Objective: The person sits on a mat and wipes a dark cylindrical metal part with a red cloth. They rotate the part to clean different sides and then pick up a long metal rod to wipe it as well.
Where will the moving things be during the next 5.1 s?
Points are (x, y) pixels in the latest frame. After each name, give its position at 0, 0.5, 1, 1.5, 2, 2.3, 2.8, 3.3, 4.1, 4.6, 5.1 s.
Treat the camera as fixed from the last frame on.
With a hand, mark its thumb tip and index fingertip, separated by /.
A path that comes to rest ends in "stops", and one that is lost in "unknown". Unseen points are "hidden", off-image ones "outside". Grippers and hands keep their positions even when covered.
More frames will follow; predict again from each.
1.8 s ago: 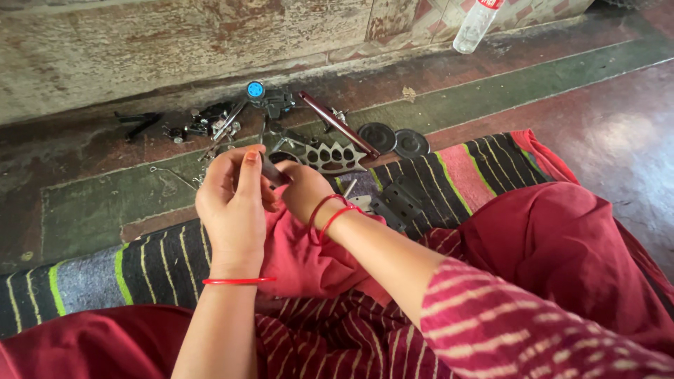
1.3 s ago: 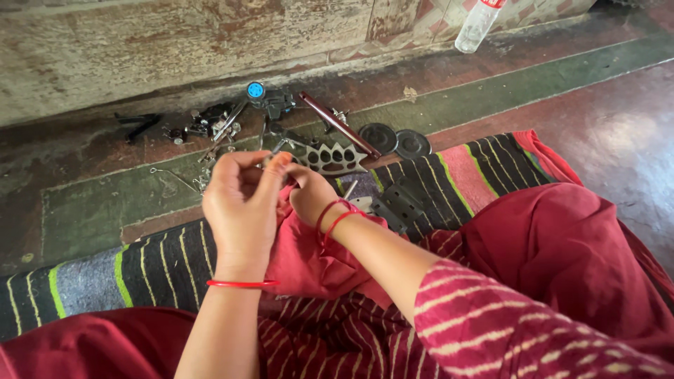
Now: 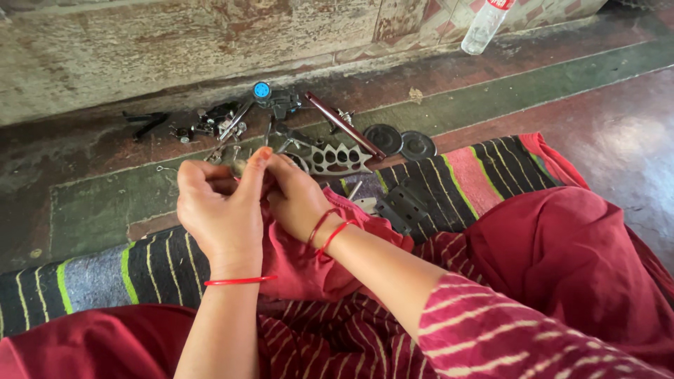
dark metal rod: (256, 174) (260, 177) (271, 178) (229, 180) (207, 202) (208, 171) (236, 177) (252, 188) (242, 192) (269, 192) (256, 193)
red cloth: (314, 258) (314, 260) (308, 252) (308, 271) (299, 273) (294, 294) (358, 274) (342, 263) (313, 289) (324, 243) (318, 279)
left hand: (262, 152)/(225, 178) (246, 150)/(243, 149) (274, 157)/(236, 180) (208, 185)/(261, 176) (209, 199)/(228, 204) (209, 199)/(215, 185) (231, 196)/(238, 190) (231, 196)/(247, 191) (178, 202)/(250, 218) (207, 199)/(279, 236) (195, 202)/(262, 225)
right hand: (277, 196)/(255, 165) (263, 183)/(250, 157) (289, 188)/(272, 176) (288, 222)/(267, 197) (292, 216)/(276, 193) (286, 208)/(241, 178) (364, 160)/(357, 181) (313, 186)/(301, 161) (282, 240)/(257, 220) (292, 164)/(271, 127) (270, 225)/(240, 194)

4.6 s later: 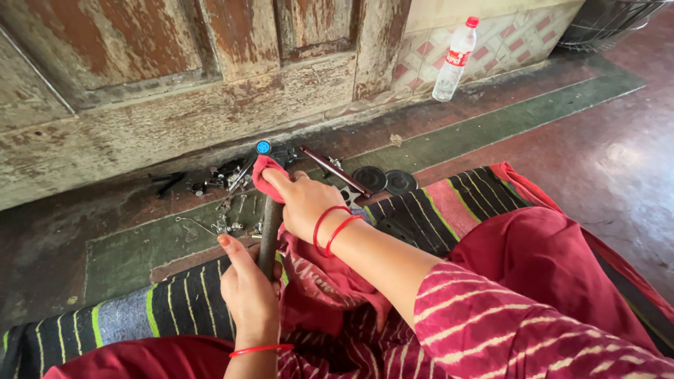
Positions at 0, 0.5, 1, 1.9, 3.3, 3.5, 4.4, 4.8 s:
dark metal rod: (270, 227) (260, 230) (257, 234) (277, 239) (276, 246) (275, 241) (265, 240) (269, 239)
red cloth: (318, 268) (314, 298) (312, 295) (324, 282) (327, 269) (323, 274) (323, 289) (322, 279)
left hand: (221, 235)/(279, 264) (211, 239)/(265, 257) (211, 240)/(262, 254) (244, 233)/(272, 251) (250, 230)/(280, 250) (250, 233)/(265, 249) (214, 233)/(262, 249) (250, 225)/(277, 254)
right hand: (288, 204)/(270, 177) (271, 255)/(246, 231) (272, 257)/(243, 232) (282, 230)/(274, 212) (280, 202)/(265, 187) (282, 207)/(273, 195) (276, 236)/(253, 215) (277, 225)/(252, 198)

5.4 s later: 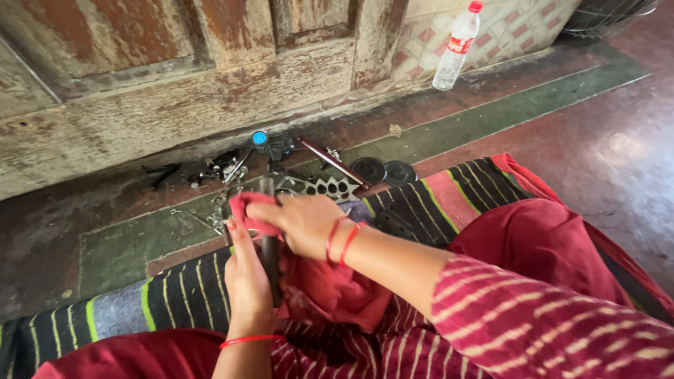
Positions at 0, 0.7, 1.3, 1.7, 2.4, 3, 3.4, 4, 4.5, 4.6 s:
dark metal rod: (270, 242) (262, 237) (260, 236) (252, 242) (262, 240) (260, 251) (270, 253) stops
red cloth: (329, 282) (316, 297) (318, 276) (320, 293) (326, 285) (325, 303) (326, 282) (328, 278) stops
left hand: (226, 221)/(280, 248) (225, 229)/(259, 234) (210, 229)/(253, 237) (205, 230)/(247, 228) (212, 226)/(265, 240) (209, 227)/(255, 232) (227, 227)/(265, 238) (280, 239)/(279, 253) (251, 236)/(274, 246) (241, 237)/(266, 240)
right hand: (280, 240)/(251, 211) (274, 254)/(243, 228) (274, 221)/(250, 190) (273, 247)/(238, 232) (280, 242)/(247, 224) (280, 263)/(244, 247) (283, 233)/(255, 200) (282, 219)/(256, 184) (290, 207)/(266, 175) (288, 212)/(261, 185)

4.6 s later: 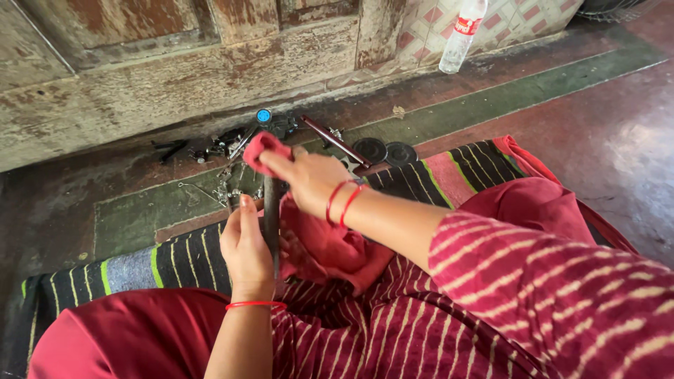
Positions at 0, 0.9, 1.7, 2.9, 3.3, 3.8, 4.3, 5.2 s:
dark metal rod: (272, 216) (263, 224) (264, 222) (275, 237) (255, 232) (235, 231) (251, 194) (275, 223)
red cloth: (324, 242) (317, 277) (325, 264) (328, 253) (324, 277) (307, 282) (324, 237) (320, 274)
left hand: (242, 203)/(267, 208) (232, 196)/(262, 205) (218, 193)/(265, 196) (267, 196)/(284, 217) (228, 203)/(245, 194) (191, 217)/(215, 207) (167, 206)/(240, 183) (236, 198)/(270, 215)
right hand: (288, 182)/(262, 155) (289, 240)/(253, 220) (286, 222)/(252, 205) (285, 206)/(269, 163) (273, 234)/(249, 213) (277, 265)/(272, 226) (308, 180)/(307, 169) (296, 229)/(271, 216)

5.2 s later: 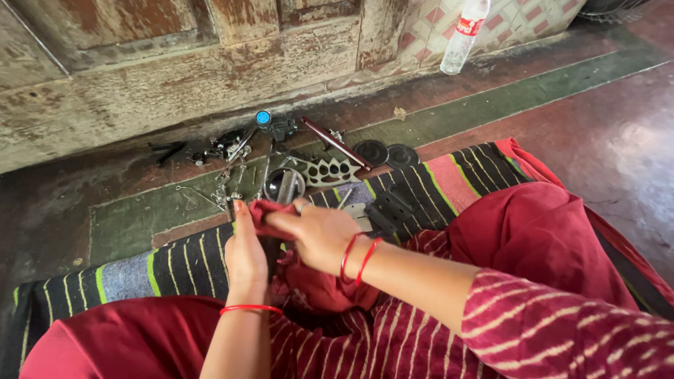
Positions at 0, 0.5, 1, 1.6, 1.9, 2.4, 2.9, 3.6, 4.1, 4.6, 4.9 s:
dark metal rod: (275, 230) (284, 230) (283, 228) (274, 229) (278, 227) (267, 219) (276, 227) (266, 226) (272, 218) (267, 215) (268, 214)
red cloth: (321, 282) (330, 267) (326, 267) (314, 297) (328, 267) (319, 276) (312, 286) (311, 290) (323, 280) (325, 264) (323, 270)
left hand: (234, 204)/(270, 220) (235, 204)/(270, 220) (232, 204)/(274, 225) (227, 205)/(272, 226) (230, 203)/(277, 227) (222, 201)/(259, 203) (228, 201)/(271, 225) (215, 205)/(266, 221) (260, 211)/(271, 215) (253, 209)/(273, 219) (251, 206)/(271, 211)
right hand: (296, 236)/(270, 222) (309, 213)/(291, 190) (312, 209)/(294, 180) (297, 267)/(262, 237) (297, 209)/(276, 184) (287, 224)/(259, 201) (293, 241)/(266, 222) (291, 258)/(259, 235) (291, 239)/(271, 200) (288, 211)/(276, 164) (296, 226)/(277, 198)

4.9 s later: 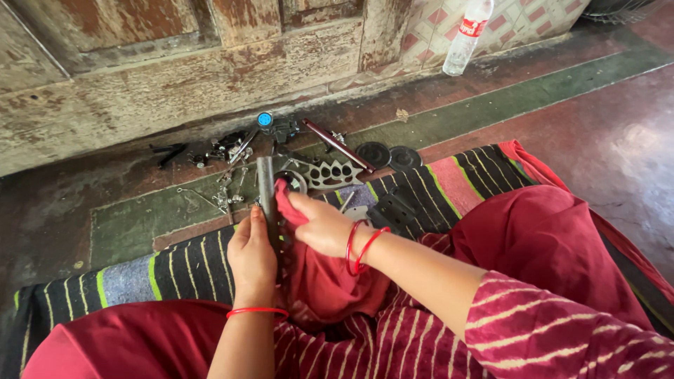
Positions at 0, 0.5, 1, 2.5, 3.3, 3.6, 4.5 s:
dark metal rod: (271, 217) (281, 220) (290, 223) (264, 210) (282, 221) (276, 220) (274, 223)
red cloth: (326, 274) (331, 252) (333, 247) (328, 248) (331, 262) (321, 280) (321, 279)
left hand: (254, 209)/(274, 214) (268, 212)/(281, 216) (275, 213)/(293, 228) (248, 204)/(271, 214) (255, 204)/(283, 224) (245, 206)/(277, 214) (242, 207)/(275, 217)
right hand: (299, 229)/(281, 201) (283, 205)/(276, 189) (286, 184)/(284, 182) (280, 178)/(283, 177) (299, 200)/(279, 178) (290, 234)/(269, 206) (289, 231)/(265, 207)

